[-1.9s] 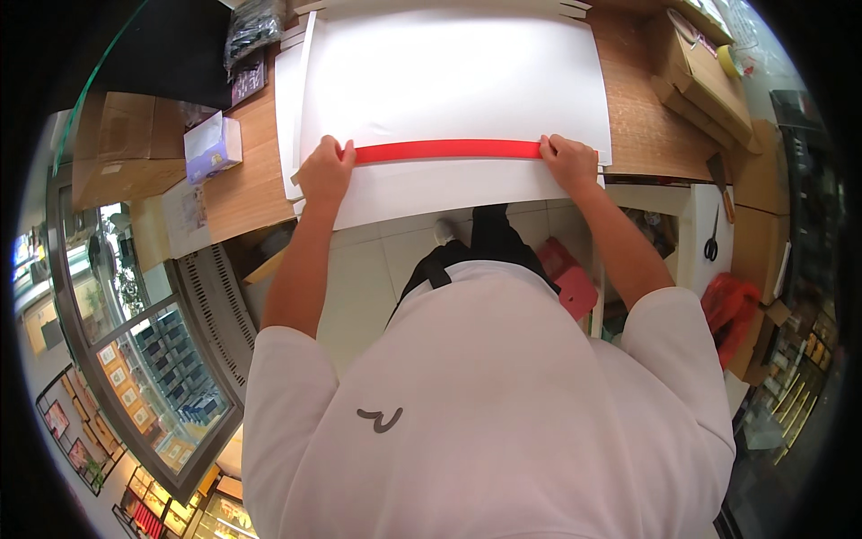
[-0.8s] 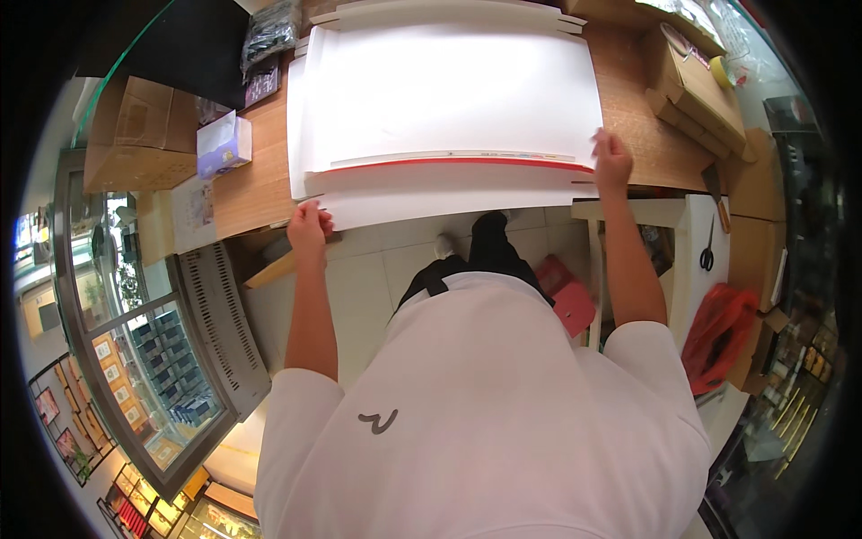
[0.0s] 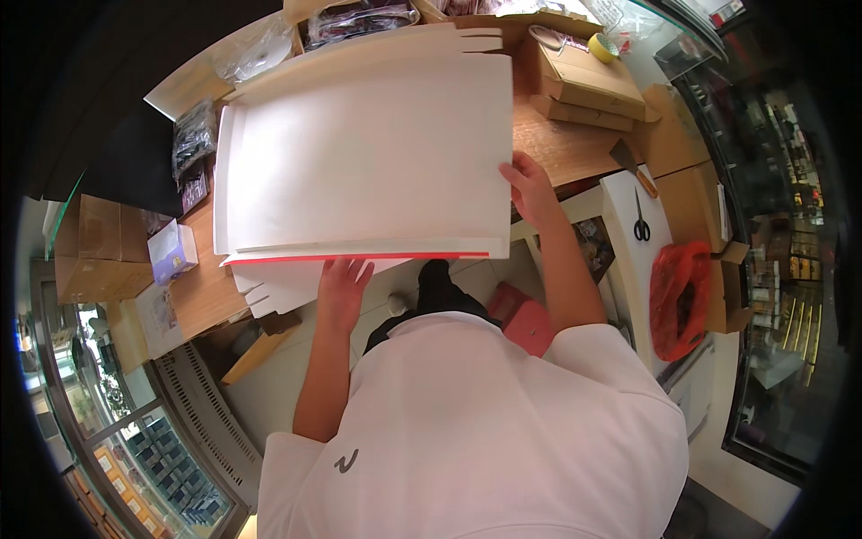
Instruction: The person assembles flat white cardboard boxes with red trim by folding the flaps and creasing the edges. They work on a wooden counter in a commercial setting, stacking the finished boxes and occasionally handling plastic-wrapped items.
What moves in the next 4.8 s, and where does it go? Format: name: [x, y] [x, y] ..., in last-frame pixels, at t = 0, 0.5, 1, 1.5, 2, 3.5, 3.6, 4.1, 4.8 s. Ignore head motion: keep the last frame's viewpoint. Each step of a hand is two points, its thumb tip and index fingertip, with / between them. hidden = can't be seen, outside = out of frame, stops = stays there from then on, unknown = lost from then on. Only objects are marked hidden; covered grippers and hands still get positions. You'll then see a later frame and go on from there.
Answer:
white cardboard box with red trim: [366, 155] [364, 145] [353, 169] [356, 185] [352, 173] [342, 178] [341, 176] [344, 175] [347, 171]
left hand: [339, 257]/[343, 247] [257, 197]/[240, 181] [344, 270]/[338, 250] [340, 292]/[334, 271] [317, 262]/[316, 254] [358, 264]/[355, 259] [356, 265]/[353, 259] [312, 254]/[304, 252] [344, 248]/[328, 270]
right hand: [501, 167]/[495, 156] [452, 222]/[449, 218] [396, 258]/[389, 263] [432, 256]/[423, 245] [423, 224]/[423, 217] [429, 235]/[421, 232] [430, 233]/[420, 230] [425, 216]/[427, 202] [403, 224]/[424, 222]

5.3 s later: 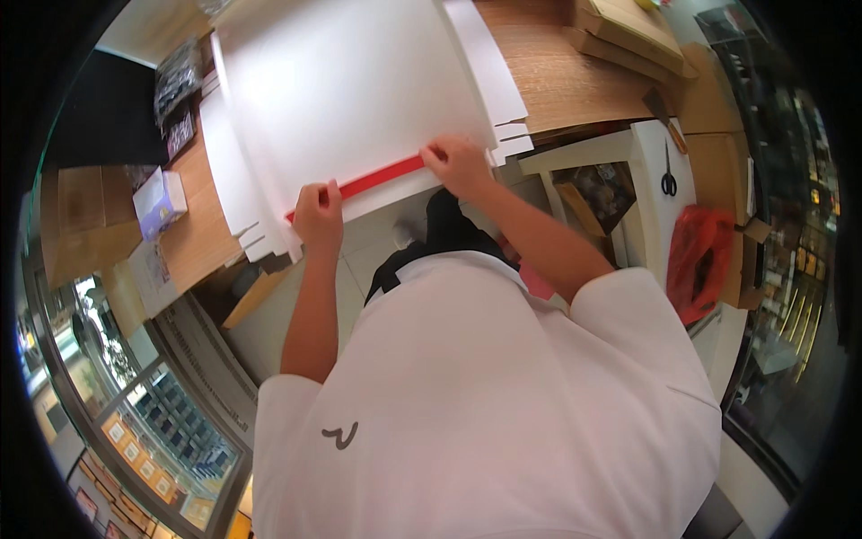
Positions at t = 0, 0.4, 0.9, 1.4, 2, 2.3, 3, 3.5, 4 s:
white cardboard box with red trim: [353, 92] [349, 101] [357, 95] [358, 103] [335, 104] [339, 116] [348, 111] stops
left hand: [335, 187]/[327, 191] [372, 206]/[373, 183] [362, 217]/[371, 199] [359, 228]/[362, 220] [366, 219]/[370, 209] [366, 218]/[368, 211] [320, 271]/[316, 261] [304, 267]/[283, 242] [280, 253]/[279, 245]
right hand: [429, 154]/[434, 155] [503, 179]/[498, 160] [490, 192]/[481, 161] [489, 185]/[479, 170] [456, 182]/[461, 184] [456, 185]/[462, 187] [485, 172]/[480, 167] stops

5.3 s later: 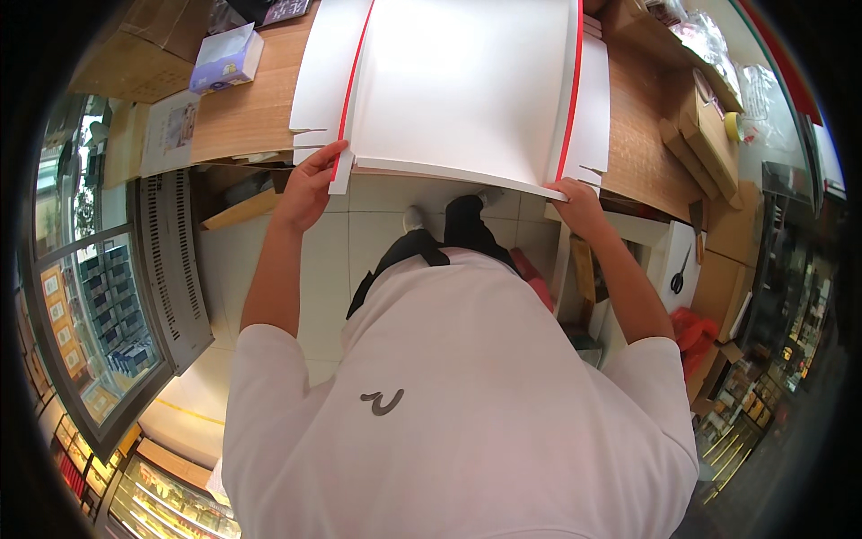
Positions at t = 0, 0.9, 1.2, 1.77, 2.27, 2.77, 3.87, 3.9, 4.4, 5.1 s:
white cardboard box with red trim: [461, 78] [468, 86] [465, 94] [468, 85] [465, 81] [465, 84] [467, 91] [467, 91] [469, 106] [463, 101]
left hand: [337, 168]/[344, 143] [347, 170]/[361, 159] [351, 180]/[362, 162] [355, 159]/[358, 162] [356, 160]/[355, 155] [367, 162]/[360, 159] [368, 170]/[370, 161] [366, 175]/[370, 165] [308, 162]/[317, 151] [331, 170]/[342, 158]
right hand: [551, 196]/[548, 187] [553, 199]/[546, 188] [551, 200]/[545, 191] [549, 191]/[549, 193] [543, 191]/[543, 184] [542, 190]/[543, 187] [543, 199]/[532, 187] [544, 203]/[532, 188] [574, 204]/[569, 190] [552, 208]/[545, 198]

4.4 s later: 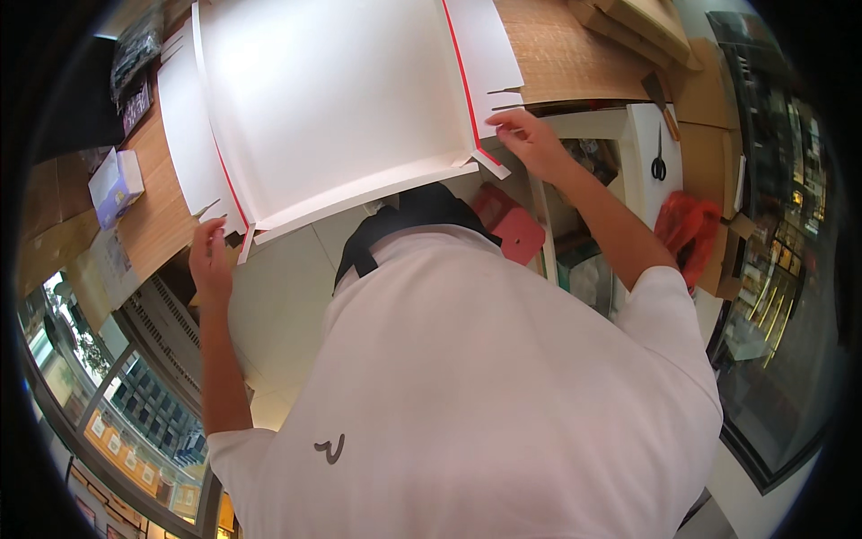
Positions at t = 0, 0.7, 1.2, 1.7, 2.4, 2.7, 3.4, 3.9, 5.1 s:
white cardboard box with red trim: [337, 94] [333, 90] [325, 87] [329, 96] [337, 94] [342, 103] [339, 104] [344, 93] [344, 76]
left hand: [222, 235]/[225, 220] [248, 226]/[251, 210] [258, 222]/[257, 217] [261, 220]/[260, 218] [272, 221]/[270, 221] [276, 223]/[274, 226] [283, 244]/[276, 225] [272, 230]/[271, 220] [269, 216]/[268, 217]
right hand: [499, 137]/[487, 125] [478, 150]/[466, 143] [455, 155]/[454, 152] [453, 161]/[461, 157] [465, 156]/[474, 155] [470, 159]/[477, 158] [470, 159]/[473, 158] [484, 178]/[469, 163] [475, 150]/[472, 147]

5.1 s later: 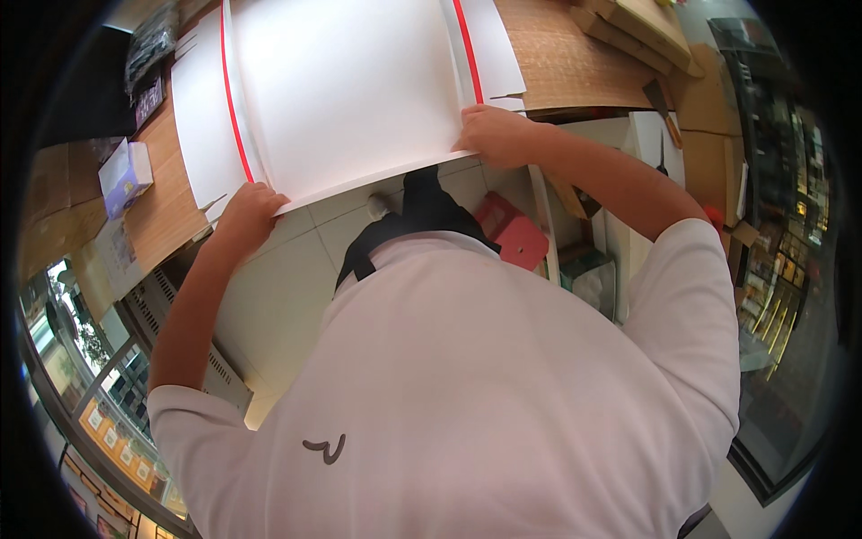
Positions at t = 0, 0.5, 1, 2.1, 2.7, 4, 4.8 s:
white cardboard box with red trim: [350, 81] [347, 77] [349, 79] [347, 71] [365, 64] [407, 79] [304, 88]
left hand: [274, 215]/[272, 216] [274, 203]/[274, 199] [283, 199]/[281, 192] [298, 213]/[302, 212] [335, 219]/[327, 221] [354, 218]/[354, 213] [326, 211]/[325, 198]
right hand: [477, 154]/[475, 152] [470, 143]/[461, 142] [460, 148]/[462, 142] [477, 154]/[479, 152] [461, 178]/[462, 172] [402, 200]/[401, 199] [392, 198]/[389, 195]

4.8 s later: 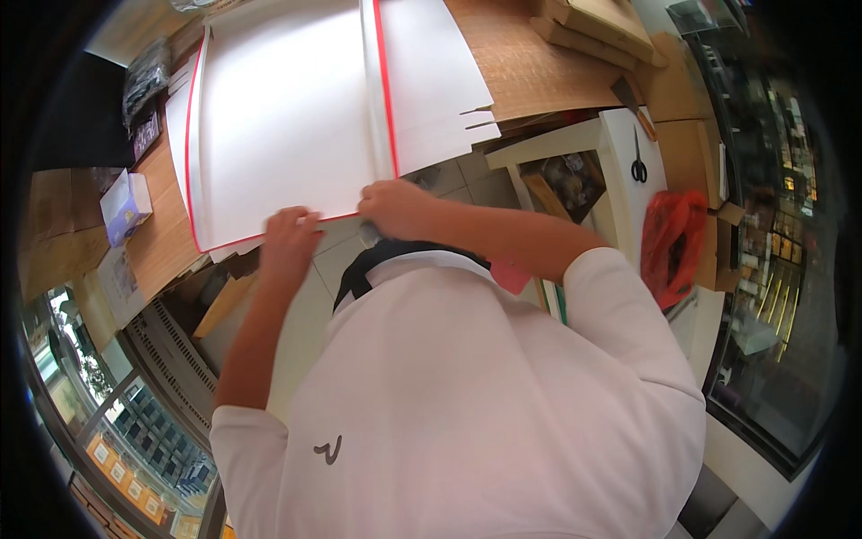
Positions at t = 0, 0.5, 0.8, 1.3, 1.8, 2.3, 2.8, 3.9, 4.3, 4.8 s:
white cardboard box with red trim: [290, 119] [268, 141] [265, 145] [286, 150] [263, 149] [282, 133] [290, 122] [288, 116] [292, 112] [284, 115]
stack of flat white cardboard blanks: [434, 81] [434, 81] [434, 81] [434, 81] [434, 81] [434, 81] [434, 81] [439, 112] [446, 91] [469, 70]
left hand: [316, 233]/[314, 221] [319, 230]/[313, 232] [321, 229]/[314, 229] [332, 286]/[338, 279] [204, 317]/[196, 314] [285, 288]/[289, 281] [232, 273]/[227, 279] [341, 213]/[345, 210] stops
right hand: [378, 218]/[375, 215] [366, 209]/[350, 204] [367, 213]/[359, 206] [326, 103]/[307, 89] [308, 31]/[293, 13] [279, 34]/[268, 31] [379, 19]/[372, 11] [441, 58]/[437, 45] [443, 57]/[439, 43] [441, 43]/[439, 28]

